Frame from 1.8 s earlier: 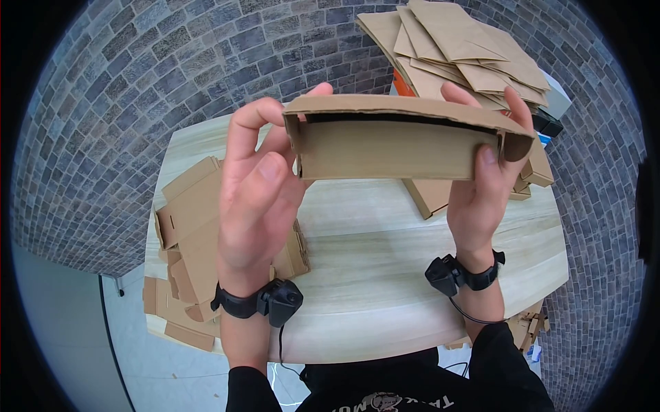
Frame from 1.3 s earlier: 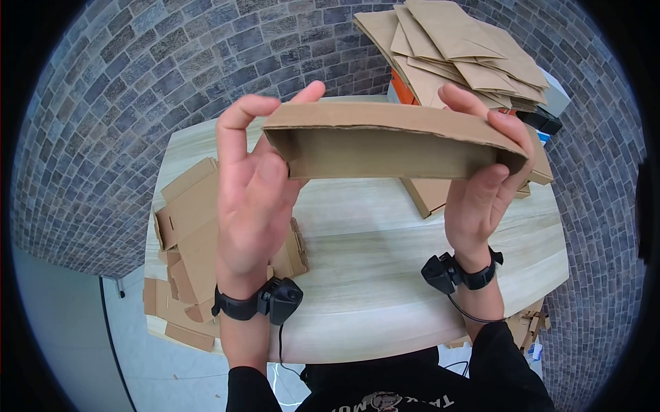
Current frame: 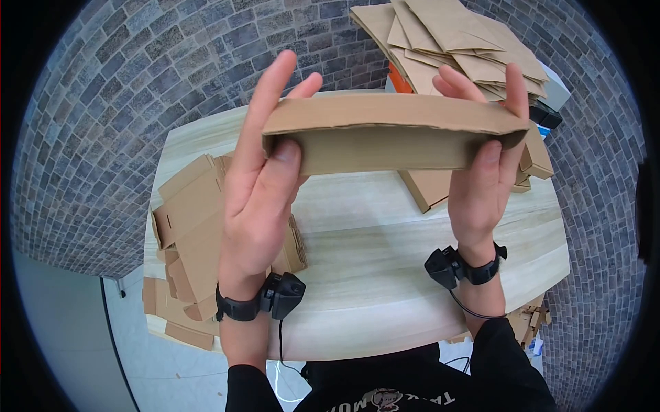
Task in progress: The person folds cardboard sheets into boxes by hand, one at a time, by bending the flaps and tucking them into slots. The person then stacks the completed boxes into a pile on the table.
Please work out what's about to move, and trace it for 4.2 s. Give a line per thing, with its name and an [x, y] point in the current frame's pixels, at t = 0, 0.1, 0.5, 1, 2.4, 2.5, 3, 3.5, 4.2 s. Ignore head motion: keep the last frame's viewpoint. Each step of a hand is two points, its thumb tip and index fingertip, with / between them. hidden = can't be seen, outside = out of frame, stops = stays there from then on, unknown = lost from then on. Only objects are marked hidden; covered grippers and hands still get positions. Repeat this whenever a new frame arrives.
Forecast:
brown cardboard box: [392, 134] [394, 135] [398, 137] [407, 139] [393, 144] [393, 143] [395, 143] [410, 153] [380, 150]
left hand: [286, 137]/[265, 65] [295, 143]/[270, 65] [327, 161]/[269, 67] [345, 179]/[303, 78] [310, 127]/[321, 100] [308, 125]/[317, 97] [308, 123]/[321, 99] [340, 158]/[329, 87] [301, 137]/[300, 108]
right hand: [503, 145]/[510, 66] [505, 145]/[508, 65] [509, 144]/[479, 75] [524, 149]/[478, 85] [449, 158]/[470, 116] [440, 165]/[466, 122] [459, 150]/[469, 117] [516, 116]/[481, 103] [441, 153]/[442, 81]

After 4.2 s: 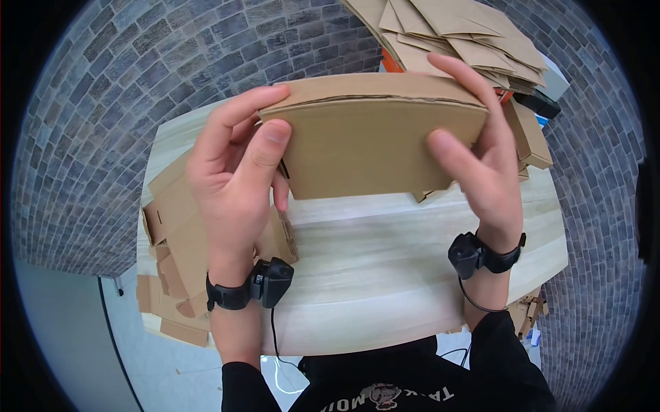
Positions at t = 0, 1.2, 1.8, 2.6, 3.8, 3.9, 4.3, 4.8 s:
brown cardboard box: [371, 136] [440, 151] [427, 144] stops
brown cardboard box blank: [184, 221] [184, 221] [184, 221] [160, 218] [348, 163] [343, 162] [358, 144] [340, 152]
left hand: [281, 122]/[280, 92] [258, 138]/[263, 114] [224, 171]/[233, 160] [87, 213]/[83, 214] [271, 135]/[275, 65] [264, 131]/[262, 66] [298, 108]/[296, 59] [251, 95]/[257, 78]
right hand: [437, 137]/[436, 60] [471, 192]/[460, 166] [390, 241]/[375, 223] [390, 221]/[377, 220] [448, 122]/[418, 73] [444, 117]/[422, 79] [428, 113]/[411, 62] [429, 107]/[416, 44]

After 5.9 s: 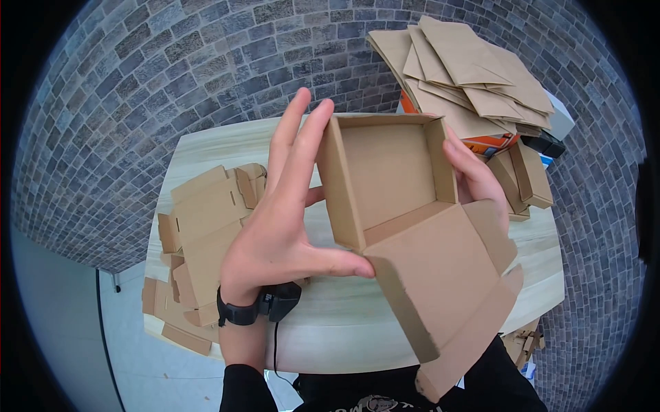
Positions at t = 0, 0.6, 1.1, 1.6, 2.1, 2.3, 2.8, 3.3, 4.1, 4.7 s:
brown cardboard box blank: [412, 227] [427, 212] [414, 178] [398, 154] [403, 152] [404, 153] [400, 138] [388, 143] [384, 152] [389, 158]
left hand: [373, 304]/[325, 102] [397, 235]/[433, 231] [375, 198]/[380, 158] [357, 177]/[336, 132] [358, 186]/[338, 145] [358, 190]/[341, 144] [328, 161]/[334, 121] [315, 153]/[278, 94] [309, 153]/[287, 91] [297, 148]/[279, 96]
right hand: [448, 142]/[427, 121] [457, 136]/[437, 126] [466, 128]/[453, 107] [476, 131]/[456, 98] [485, 131]/[468, 96] [489, 130]/[473, 93] [491, 141]/[451, 121] [464, 162]/[479, 103] [476, 162]/[506, 107] [473, 163]/[491, 103]

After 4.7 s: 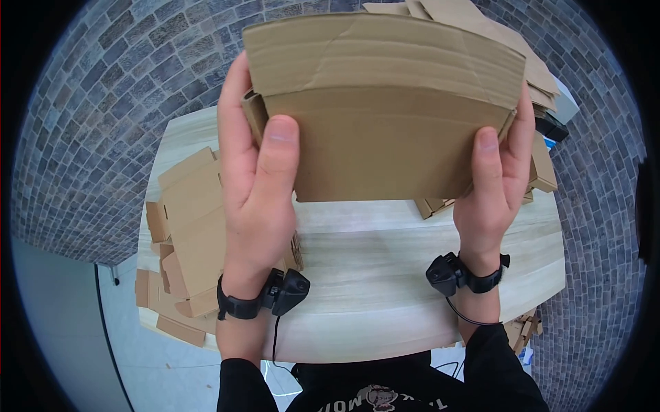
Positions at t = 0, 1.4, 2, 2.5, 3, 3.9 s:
brown cardboard box blank: [387, 124] [386, 174] [389, 174] [392, 175] [382, 185] [384, 190]
left hand: [272, 114]/[254, 59] [271, 119]/[304, 119] [264, 125]/[293, 121] [274, 123]/[298, 107] [274, 119]/[306, 141] [233, 107]/[275, 135]
right hand: [488, 134]/[505, 68] [500, 116]/[465, 110] [507, 124]/[476, 100] [492, 121]/[463, 116] [477, 132]/[445, 134] [438, 193]/[435, 122]

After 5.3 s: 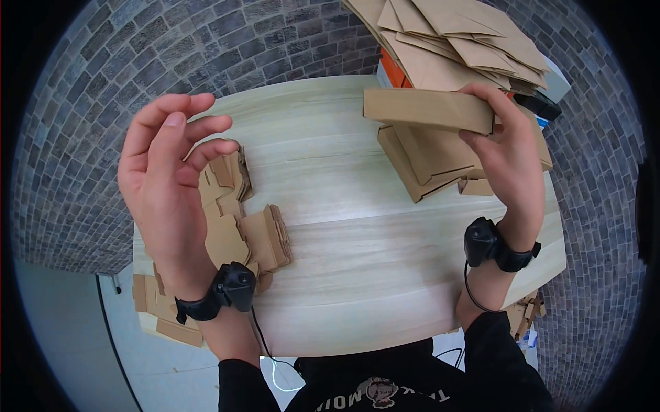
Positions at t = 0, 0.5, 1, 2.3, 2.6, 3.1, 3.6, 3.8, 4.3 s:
brown cardboard box blank: [428, 110] [450, 127] [434, 137] [471, 128] [471, 128] [471, 128] hidden hidden hidden
brown cardboard box blank: [220, 227] [220, 227] [220, 227] [182, 233] [166, 171] [364, 110] [318, 125] [331, 120] [345, 153]
left hand: [173, 114]/[187, 94] [167, 118]/[181, 98] [139, 141]/[153, 123] [93, 219]/[92, 222] [44, 241]/[55, 182] [226, 132]/[195, 79] [214, 131]/[208, 80] [238, 135]/[222, 64] [240, 150]/[237, 65]
right hand: [466, 129]/[469, 97] [498, 134]/[488, 97] [449, 174]/[448, 138] [431, 167]/[430, 139] [412, 181]/[405, 111] [524, 90]/[448, 59] [491, 106]/[440, 67] [445, 109]/[440, 66] [466, 138]/[467, 78]

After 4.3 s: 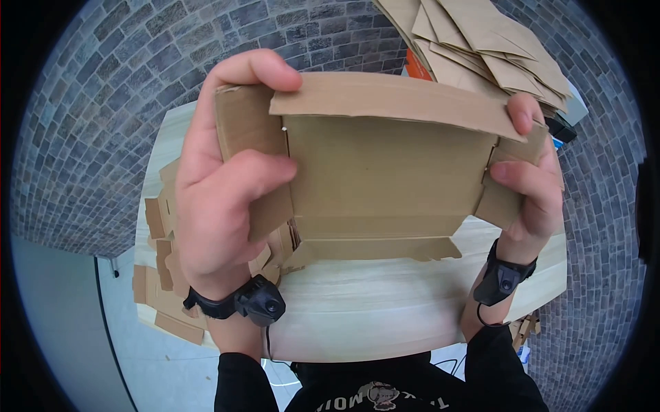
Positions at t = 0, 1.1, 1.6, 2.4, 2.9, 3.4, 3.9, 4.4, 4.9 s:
brown cardboard box blank: [382, 170] [396, 181] [413, 226] [439, 200] [427, 193] [450, 185] [457, 197] [449, 201] [442, 206]
left hand: [280, 164]/[281, 60] [304, 105]/[304, 81] [389, 229]/[325, 68] [388, 211]/[337, 47] [329, 144]/[297, 51] [411, 201]/[450, 168] [430, 227]/[486, 160] [423, 218]/[440, 120] [419, 190]/[421, 83]
right hand: [505, 171]/[515, 111] [505, 222]/[498, 76] [517, 204]/[508, 72] [527, 115]/[514, 65] [544, 104]/[514, 67] [539, 100]/[512, 69] [539, 102]/[513, 68] [523, 99]/[507, 57] [542, 102]/[520, 63]

